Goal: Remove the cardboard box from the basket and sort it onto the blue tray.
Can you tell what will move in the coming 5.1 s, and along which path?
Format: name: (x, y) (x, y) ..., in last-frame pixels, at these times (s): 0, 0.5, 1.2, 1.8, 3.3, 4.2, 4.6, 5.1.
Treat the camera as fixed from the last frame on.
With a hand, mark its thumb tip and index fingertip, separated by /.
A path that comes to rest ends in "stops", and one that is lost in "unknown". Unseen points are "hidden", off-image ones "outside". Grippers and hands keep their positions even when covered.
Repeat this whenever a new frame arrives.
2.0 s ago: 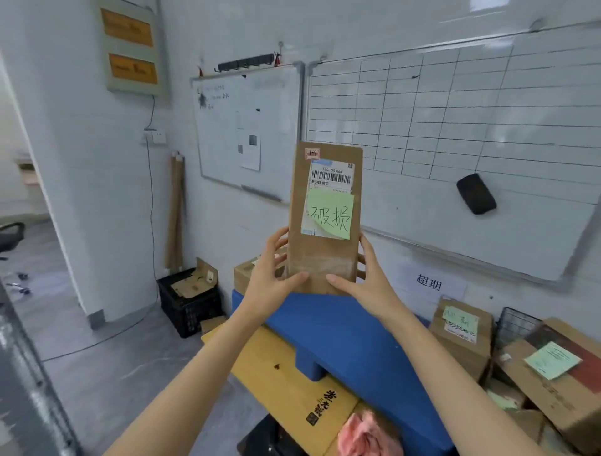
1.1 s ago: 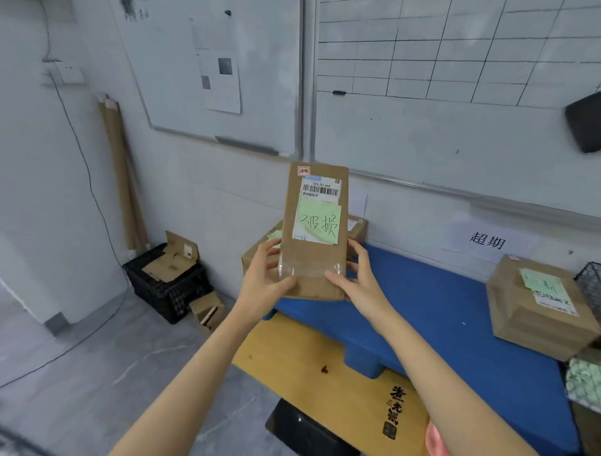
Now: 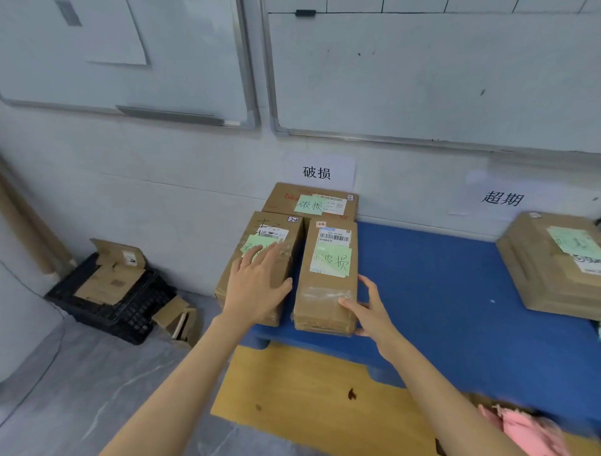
left hand: (289, 274)/(281, 240) (272, 267)/(271, 238) (374, 267)/(374, 225) outside outside outside outside outside
right hand: (341, 298)/(356, 276) (323, 301)/(343, 280) (431, 281)/(458, 247) outside outside outside outside outside

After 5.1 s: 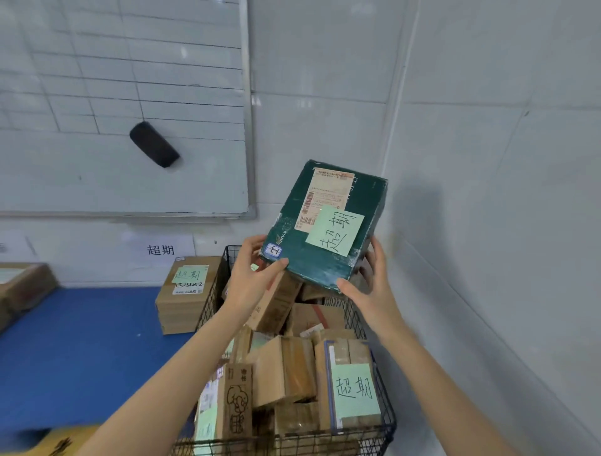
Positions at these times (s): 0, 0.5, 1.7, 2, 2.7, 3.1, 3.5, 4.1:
dark green box: (327, 226) (280, 218) (261, 219) (234, 221) (45, 231) outside outside (4, 265)
left hand: (286, 260)/(270, 239) (252, 263)/(224, 233) (200, 246)/(176, 207) (187, 254)/(146, 200) outside outside outside outside
right hand: (331, 279)/(366, 234) (289, 271)/(323, 226) (295, 247)/(324, 214) (271, 239)/(299, 215) (101, 239)/(138, 210) outside outside (44, 250)/(71, 227)

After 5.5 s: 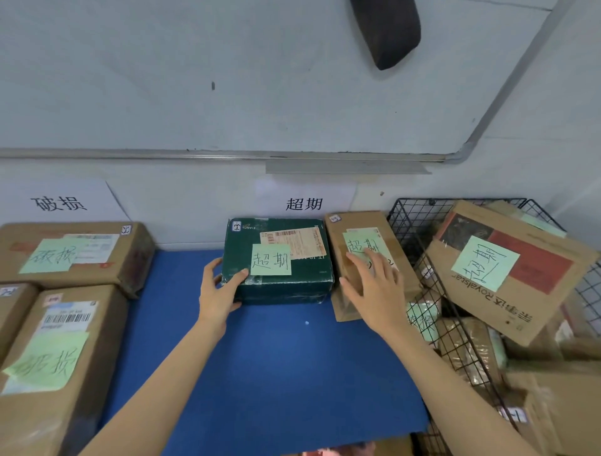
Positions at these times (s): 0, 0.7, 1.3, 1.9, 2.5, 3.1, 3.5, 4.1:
dark green box: (278, 259) (280, 257) (279, 258) (289, 275) stops
left hand: (244, 270)/(225, 258) (250, 265)/(229, 255) (239, 262)/(214, 248) (324, 229)/(298, 188) outside outside (573, 293)/(534, 240) (546, 300)/(508, 257)
right hand: (343, 277)/(350, 254) (336, 275)/(347, 253) (340, 264)/(349, 243) (438, 246)/(451, 207) outside outside outside (563, 261)/(555, 230)

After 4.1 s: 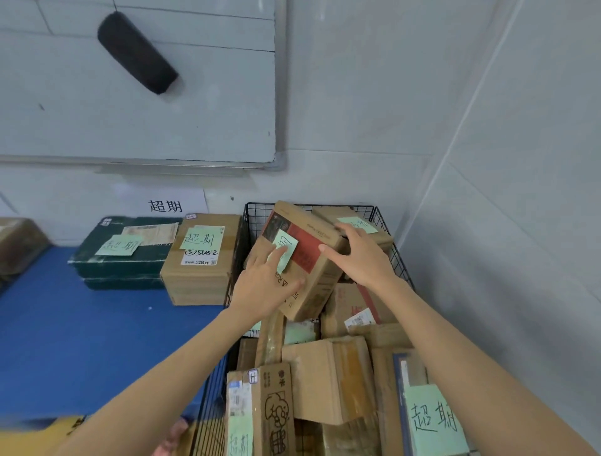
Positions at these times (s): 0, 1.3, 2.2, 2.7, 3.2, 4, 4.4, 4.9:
flat cardboard box with red and black panel: (296, 260) (340, 182) (248, 136) outside outside (7, 289) (58, 333) (91, 330)
left hand: (304, 277)/(286, 242) (326, 264)/(293, 200) (198, 270)/(95, 159) outside outside outside outside (5, 367)/(3, 334)
right hand: (320, 243)/(335, 221) (387, 230)/(411, 200) (322, 244)/(372, 149) (25, 281)/(118, 98) outside (3, 312)/(55, 263) (80, 316)/(113, 283) (111, 331)/(142, 295)

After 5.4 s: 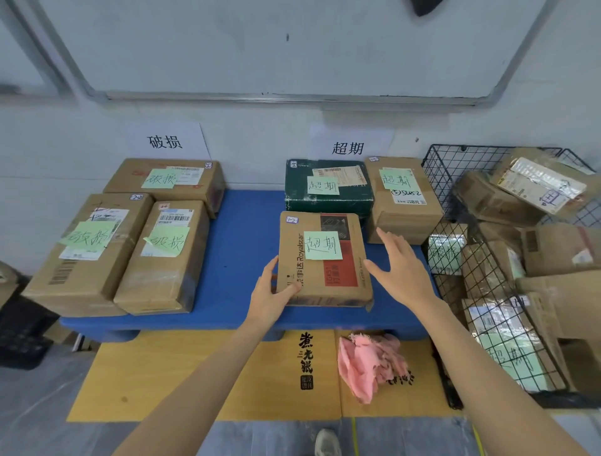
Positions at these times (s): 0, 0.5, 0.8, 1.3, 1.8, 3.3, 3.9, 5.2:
small cardboard box with green note: (545, 183) (545, 183) (545, 183) (545, 183) (545, 183) (545, 183) (549, 181) outside
left hand: (298, 282)/(280, 257) (300, 283)/(281, 258) (300, 277)/(283, 244) (340, 224)/(329, 182) (553, 256)/(532, 201) outside outside/(589, 170) outside
right hand: (366, 258)/(381, 227) (365, 267)/(379, 234) (363, 262)/(377, 226) (403, 231)/(420, 183) outside outside outside outside

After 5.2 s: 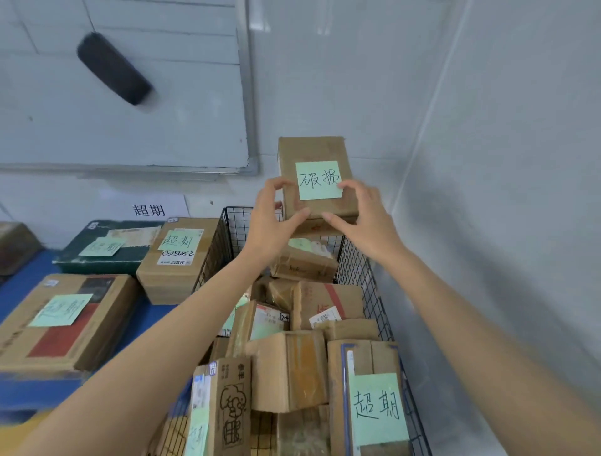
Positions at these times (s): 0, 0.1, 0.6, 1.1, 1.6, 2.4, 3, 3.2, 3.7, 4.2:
small cardboard box with green note: (317, 183) (318, 168) (251, 123) outside outside outside outside outside outside outside
left hand: (309, 210)/(292, 184) (307, 199)/(287, 162) (225, 185)/(181, 112) outside unknown
right hand: (322, 213)/(338, 183) (322, 205)/(346, 162) (251, 194)/(290, 120) outside outside outside outside outside outside outside

